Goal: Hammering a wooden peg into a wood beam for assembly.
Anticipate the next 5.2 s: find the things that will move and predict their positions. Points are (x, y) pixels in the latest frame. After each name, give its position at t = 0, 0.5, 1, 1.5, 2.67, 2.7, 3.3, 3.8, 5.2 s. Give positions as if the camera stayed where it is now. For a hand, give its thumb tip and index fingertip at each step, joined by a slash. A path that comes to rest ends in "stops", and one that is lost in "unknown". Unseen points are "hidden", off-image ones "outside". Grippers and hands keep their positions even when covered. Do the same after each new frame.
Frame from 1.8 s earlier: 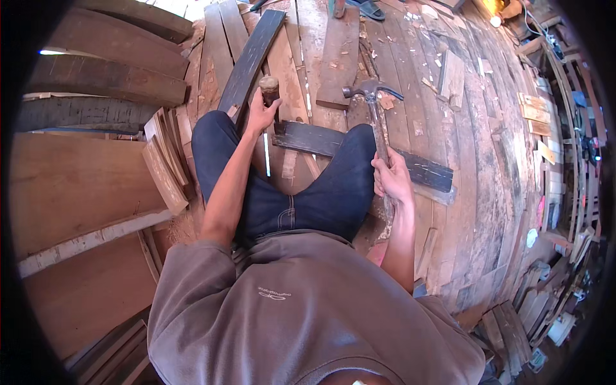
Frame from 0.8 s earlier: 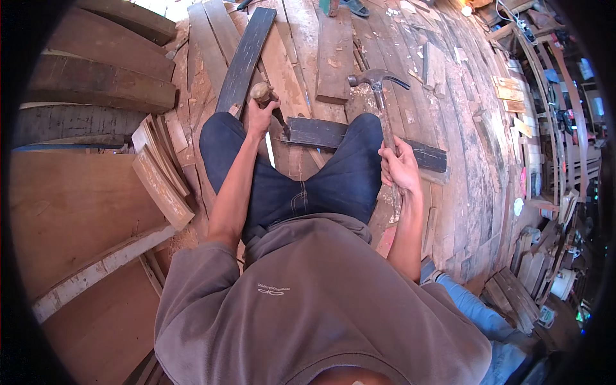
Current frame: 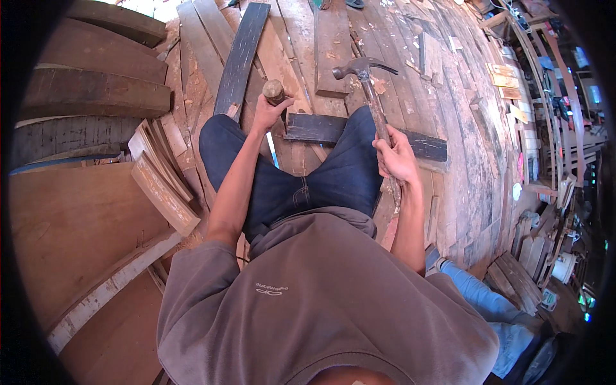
claw hammer: (378, 114) (349, 98) (357, 102) (359, 102) (338, 94) (341, 88) (367, 80) (422, 79) (358, 89)
wooden-handled chisel: (278, 104) (281, 107) (279, 101) (280, 101) (286, 112) (286, 110) (293, 111) (281, 109) (284, 108)
left hand: (292, 99)/(288, 95) (293, 102)/(289, 100) (289, 98)/(286, 95) (292, 100)/(289, 96) (302, 107)/(298, 103) (300, 108)/(297, 103) (309, 110)/(306, 100) (294, 105)/(289, 100) (299, 104)/(292, 96)
right hand: (376, 143)/(378, 142) (358, 134)/(362, 131) (363, 136)/(368, 134) (365, 135)/(370, 134) (350, 138)/(357, 129) (350, 134)/(357, 125) (360, 122)/(373, 110) (391, 108)/(392, 115) (356, 113)/(361, 130)

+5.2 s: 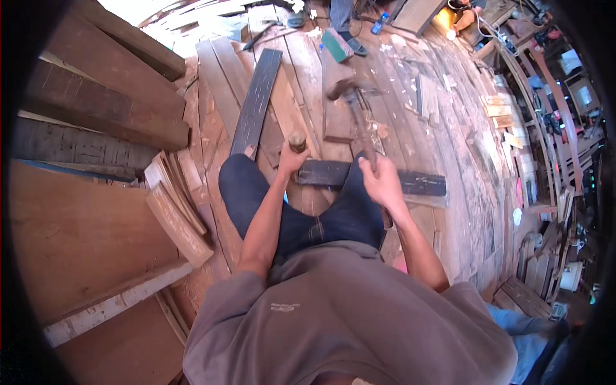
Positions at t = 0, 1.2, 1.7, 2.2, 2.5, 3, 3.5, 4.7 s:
claw hammer: (365, 135) (386, 139) (383, 139) (384, 141) (373, 140) (345, 119) (351, 125) (356, 78)
wooden-handled chisel: (296, 152) (292, 148) (295, 138) (297, 135) (304, 139) (302, 135) (299, 144) (305, 141)
left hand: (310, 149)/(304, 142) (304, 146)/(300, 146) (306, 134)/(304, 136) (309, 130)/(306, 132) (315, 136)/(312, 138) (314, 136)/(310, 138) (307, 136)/(303, 136) (317, 140)/(312, 138)
right hand: (364, 156)/(368, 171) (382, 167)/(388, 181) (381, 167)/(387, 181) (383, 168)/(391, 181) (376, 161)/(384, 171) (347, 133)/(359, 145) (358, 135)/(364, 155) (364, 95)/(371, 110)

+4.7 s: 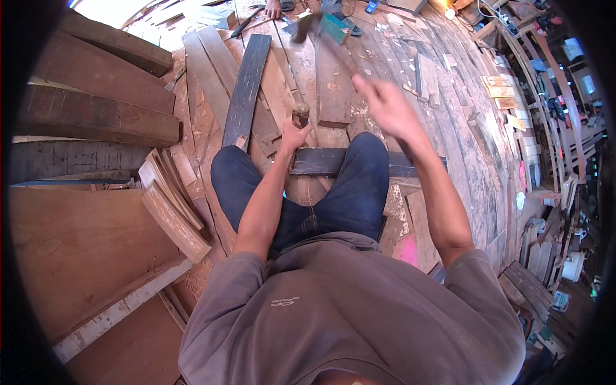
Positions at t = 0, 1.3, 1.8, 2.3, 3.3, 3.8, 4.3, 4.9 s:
claw hammer: (346, 62) (369, 126) (368, 127) (365, 130) (336, 114) (348, 101) (382, 81) (425, 22)
wooden-handled chisel: (298, 128) (274, 142) (270, 137) (284, 135) (298, 135) (300, 136) (296, 140) (301, 148)
left hand: (311, 126)/(306, 124) (284, 136)/(280, 135) (279, 128)/(275, 127) (296, 132)/(292, 132) (308, 137)/(304, 132) (308, 135)/(303, 131) (307, 138)/(300, 137) (311, 142)/(305, 135)
right hand: (356, 80)/(364, 96) (375, 139)/(383, 161) (374, 143)/(381, 165) (370, 143)/(379, 166) (348, 129)/(361, 141) (352, 127)/(357, 131) (384, 103)/(388, 123) (413, 46)/(405, 72)

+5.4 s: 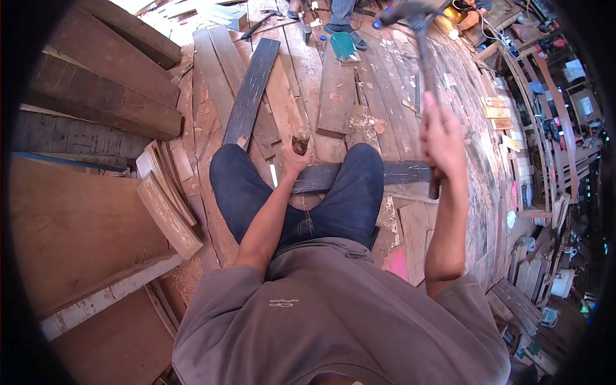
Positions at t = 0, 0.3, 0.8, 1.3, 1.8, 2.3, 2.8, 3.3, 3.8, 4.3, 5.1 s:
claw hammer: (428, 77) (518, 29) (378, 131) (434, 162) (428, 186) (431, 183) (434, 200) (437, 211) (428, 197) (426, 199) (380, 177)
wooden-handled chisel: (298, 151) (302, 152) (295, 155) (285, 137) (290, 160) (278, 141) (277, 156) (278, 162) (278, 189) (277, 166) (279, 182)
shorter black wooden plank: (364, 174) (364, 174) (364, 174) (364, 174) (366, 174) (363, 160) (363, 161) (365, 165) (362, 172) stops
left hand: (308, 147)/(302, 145) (311, 148)/(306, 146) (306, 151)/(300, 147) (299, 135)/(292, 133) (300, 163)/(294, 169) (288, 144)/(283, 145) (292, 154)/(283, 158) (296, 165)/(287, 166) (291, 192)/(281, 187) (292, 172)/(279, 164) (299, 177)/(292, 176)
right hand: (427, 96)/(420, 121) (509, 48)/(493, 79) (376, 150)/(373, 175) (433, 179)/(428, 203) (426, 198)/(423, 218) (430, 196)/(428, 216) (433, 212)/(430, 232) (435, 222)/(431, 241) (428, 205)/(425, 226) (425, 208)/(423, 227) (381, 192)/(380, 209)

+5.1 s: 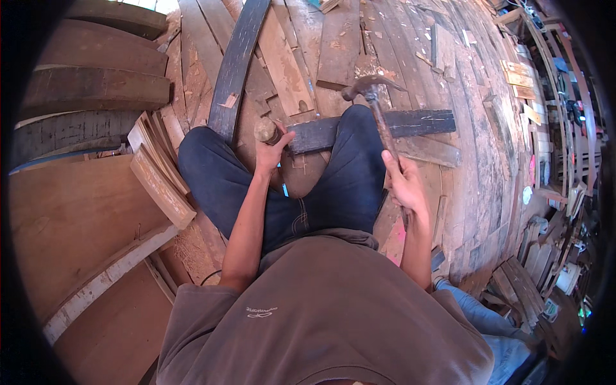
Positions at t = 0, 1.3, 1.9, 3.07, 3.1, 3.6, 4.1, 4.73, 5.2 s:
claw hammer: (386, 135) (396, 115) (386, 131) (372, 147) stops
wooden-handled chisel: (270, 141) (285, 164) (277, 155) (270, 159) (269, 157) (265, 152) stops
left hand: (293, 135)/(285, 134) (300, 161)/(297, 153) (296, 146)/(287, 143) (286, 141)/(283, 147) (283, 141)/(282, 147) (280, 141)/(273, 143) stops
right hand: (386, 154)/(385, 173) (395, 127)/(401, 139) (384, 148)/(390, 161) (374, 167)/(378, 178) (375, 166)/(377, 176) (372, 167)/(378, 180) (370, 167)/(380, 180) (377, 166)/(385, 181) (376, 169)/(382, 183)

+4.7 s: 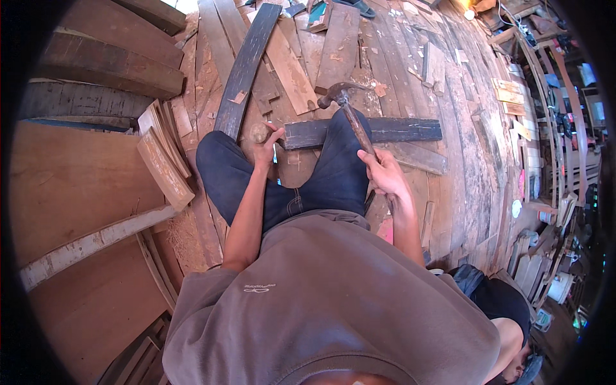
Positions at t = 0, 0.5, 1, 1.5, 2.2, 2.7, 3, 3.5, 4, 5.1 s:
claw hammer: (359, 132) (358, 133) (361, 136) (353, 139) (325, 146) (345, 128) (344, 136) (337, 138) (346, 139) (359, 144)
wooden-handled chisel: (267, 138) (267, 138) (276, 140) (284, 135) (281, 128) (251, 135) (267, 133) (273, 131) (269, 123) (274, 139)
left hand: (281, 130)/(274, 130) (284, 131)/(277, 132) (293, 134)/(286, 134) (301, 133)/(295, 134) (297, 123)/(292, 122) (267, 121)/(261, 125) (282, 123)/(276, 125) (289, 125)/(283, 125) (279, 117)/(277, 117) (286, 134)/(284, 137)
right hand: (362, 152)/(369, 165) (361, 154)/(367, 167) (363, 154)/(369, 168) (357, 157)/(362, 172) (336, 164)/(349, 173) (351, 152)/(360, 164) (349, 156)/(358, 168) (344, 159)/(354, 171) (351, 162)/(361, 174) (364, 167)/(374, 181)

